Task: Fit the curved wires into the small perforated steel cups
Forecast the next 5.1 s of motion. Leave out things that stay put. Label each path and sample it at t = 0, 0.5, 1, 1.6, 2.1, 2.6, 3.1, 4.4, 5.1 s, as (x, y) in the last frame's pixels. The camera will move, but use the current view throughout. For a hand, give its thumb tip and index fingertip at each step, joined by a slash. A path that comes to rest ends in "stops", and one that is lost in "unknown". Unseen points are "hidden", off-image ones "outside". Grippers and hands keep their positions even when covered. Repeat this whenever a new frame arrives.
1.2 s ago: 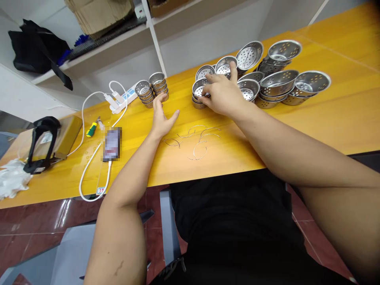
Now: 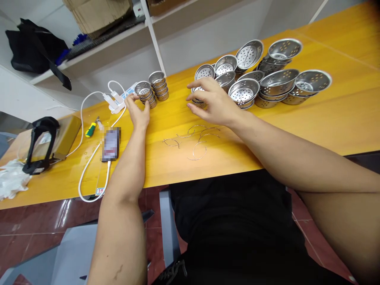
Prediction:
small perforated steel cup: (142, 89) (143, 97) (138, 93) (148, 91) (164, 104) (159, 100) (164, 103) (180, 109) (180, 111)
thin curved wire: hidden hidden hidden hidden hidden (198, 128) (195, 128) (187, 101) (184, 103)
left hand: (145, 104)/(137, 98) (151, 108)/(145, 104) (147, 101)/(138, 102) (160, 103)/(150, 103) (168, 117)/(160, 111) (170, 110)/(158, 100) (177, 111)/(159, 90) (190, 126)/(178, 99) (190, 120)/(180, 102)
right hand: (188, 105)/(183, 104) (188, 108)/(182, 107) (187, 108)/(182, 107) (186, 111)/(181, 112) (191, 129)/(188, 128) (203, 129)/(204, 132) (202, 132)/(202, 132) (182, 105)/(184, 108) (177, 103)/(180, 104)

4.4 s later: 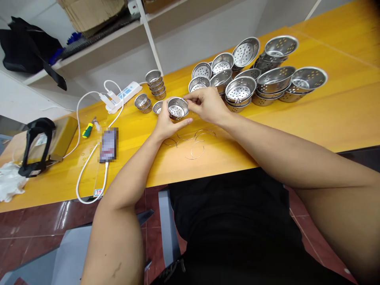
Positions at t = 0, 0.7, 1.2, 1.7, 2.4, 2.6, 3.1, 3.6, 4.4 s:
small perforated steel cup: (199, 86) (199, 86) (199, 86) (199, 86) (199, 86) (199, 86) (199, 86) (199, 86) (199, 77)
stack of perforated steel cups: (198, 97) (198, 97) (198, 97) (198, 97) (198, 97) (198, 97) (198, 97) (198, 97) (198, 88)
thin curved wire: (185, 100) (181, 102) (181, 109) (181, 110) (177, 105) (177, 105) (175, 105) hidden hidden
left hand: (188, 125)/(176, 98) (188, 119)/(177, 101) (188, 122)/(181, 104) (187, 122)/(182, 105) (180, 118)/(173, 99) (181, 119)/(173, 99) (180, 117)/(171, 97) (185, 119)/(173, 99) (187, 120)/(176, 104)
right hand: (180, 104)/(181, 107) (174, 103)/(177, 103) (178, 113)/(185, 110) (178, 115)/(186, 111) (177, 119)/(175, 102) (177, 120)/(173, 97) (177, 118)/(174, 106) (179, 120)/(175, 110) (191, 112)/(191, 99)

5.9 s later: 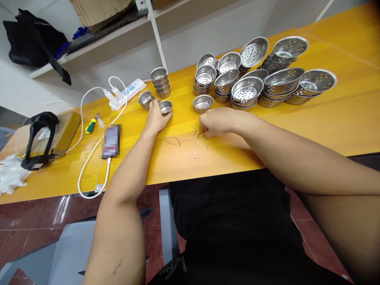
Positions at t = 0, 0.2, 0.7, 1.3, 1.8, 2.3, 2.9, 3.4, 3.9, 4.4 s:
small perforated steel cup: (165, 108) (165, 107) (171, 103) (170, 105) (176, 106) (182, 108) stops
thin curved wire: (202, 133) (200, 131) (190, 110) (192, 93) (189, 94) (188, 99) (184, 104) (185, 107) (185, 104) hidden
left hand: (169, 118)/(161, 101) (173, 117)/(161, 99) (183, 112)/(168, 96) (180, 115)/(168, 95) (184, 118)/(174, 95) (191, 126)/(181, 98) (187, 118)/(182, 100) (190, 120)/(185, 102) (188, 119)/(182, 98) (186, 119)/(180, 97)
right hand: (210, 134)/(211, 132) (207, 134)/(208, 134) (186, 116)/(191, 112) (186, 102)/(195, 97) (187, 99)/(190, 97) (185, 104)/(185, 104) (180, 109)/(184, 108) (185, 111)/(190, 108) (183, 108)/(185, 99) (182, 118)/(181, 112)

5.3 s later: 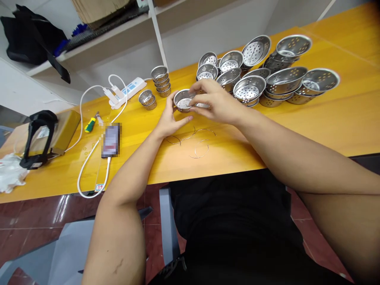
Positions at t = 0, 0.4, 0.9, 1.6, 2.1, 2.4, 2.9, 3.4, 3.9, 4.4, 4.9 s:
small perforated steel cup: (185, 101) (203, 97) (204, 96) stops
small perforated steel cup: (146, 98) (146, 98) (148, 98) (149, 100) (150, 97) (151, 96) (167, 99) (181, 103) (185, 105) stops
thin curved wire: hidden hidden hidden hidden (201, 134) (197, 128) (192, 98) (190, 95) (190, 98) (191, 102) (187, 104)
left hand: (188, 120)/(179, 90) (157, 101)/(139, 87) (153, 104)/(136, 94) (156, 102)/(144, 98) (162, 100)/(146, 91) (165, 98)/(148, 90) (181, 101)/(165, 89) (197, 116)/(179, 89) (196, 122)/(183, 94) (190, 118)/(185, 98) (193, 119)/(186, 98)
right hand: (189, 108)/(185, 109) (198, 103)/(197, 105) (198, 103)/(196, 102) (211, 130)/(211, 133) (209, 133)/(210, 134) (206, 129)/(204, 129) (185, 103)/(190, 103) (185, 98)/(186, 99) (183, 101)/(185, 102) (191, 109)/(191, 105) (182, 114)/(192, 107)

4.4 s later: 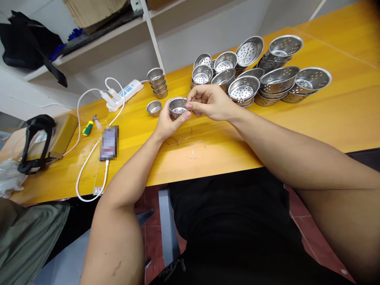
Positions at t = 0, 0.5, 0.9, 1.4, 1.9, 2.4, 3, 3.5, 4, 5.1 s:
small perforated steel cup: (179, 108) (180, 109) (180, 108) (175, 105) (176, 105) (188, 96) (197, 95) stops
left hand: (186, 119)/(182, 100) (189, 120)/(183, 100) (189, 120)/(183, 100) (186, 116)/(175, 94) (187, 118)/(176, 93) (190, 122)/(179, 90) (194, 127)/(189, 96) (189, 121)/(184, 97) (159, 111)/(147, 101) (167, 114)/(158, 101)
right hand: (186, 111)/(186, 107) (177, 115)/(188, 109) (178, 116)/(187, 110) (180, 113)/(178, 99) (180, 121)/(175, 112) (183, 114)/(179, 86) (190, 109)/(200, 104) (193, 105)/(186, 95) (194, 137)/(190, 131) (201, 139)/(203, 140)

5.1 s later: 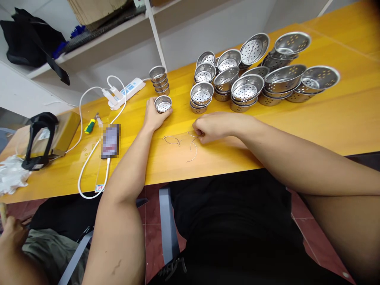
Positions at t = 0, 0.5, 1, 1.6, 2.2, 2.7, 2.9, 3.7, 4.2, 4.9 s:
small perforated steel cup: (163, 104) (163, 104) (163, 101) (167, 102) (165, 103) (169, 104) (173, 104) (176, 106) stops
thin curved wire: (195, 140) (196, 142) (180, 120) (184, 117) (187, 109) (187, 94) (186, 94) (186, 96) (187, 100) (184, 106)
left hand: (169, 113)/(159, 100) (168, 112)/(159, 100) (172, 109)/(160, 94) (181, 110)/(167, 93) (180, 111)/(165, 94) (179, 115)/(168, 94) (183, 116)/(170, 94) (188, 118)/(176, 95) (193, 122)/(182, 96) (186, 120)/(182, 99)
right hand: (203, 139)/(205, 139) (203, 141)/(203, 141) (185, 127)/(185, 123) (184, 118)/(185, 119) (186, 111)/(188, 113) (182, 102)/(188, 100) (183, 99)/(188, 99) (182, 102)/(186, 99) (179, 101)/(186, 101) (185, 113)/(187, 108)

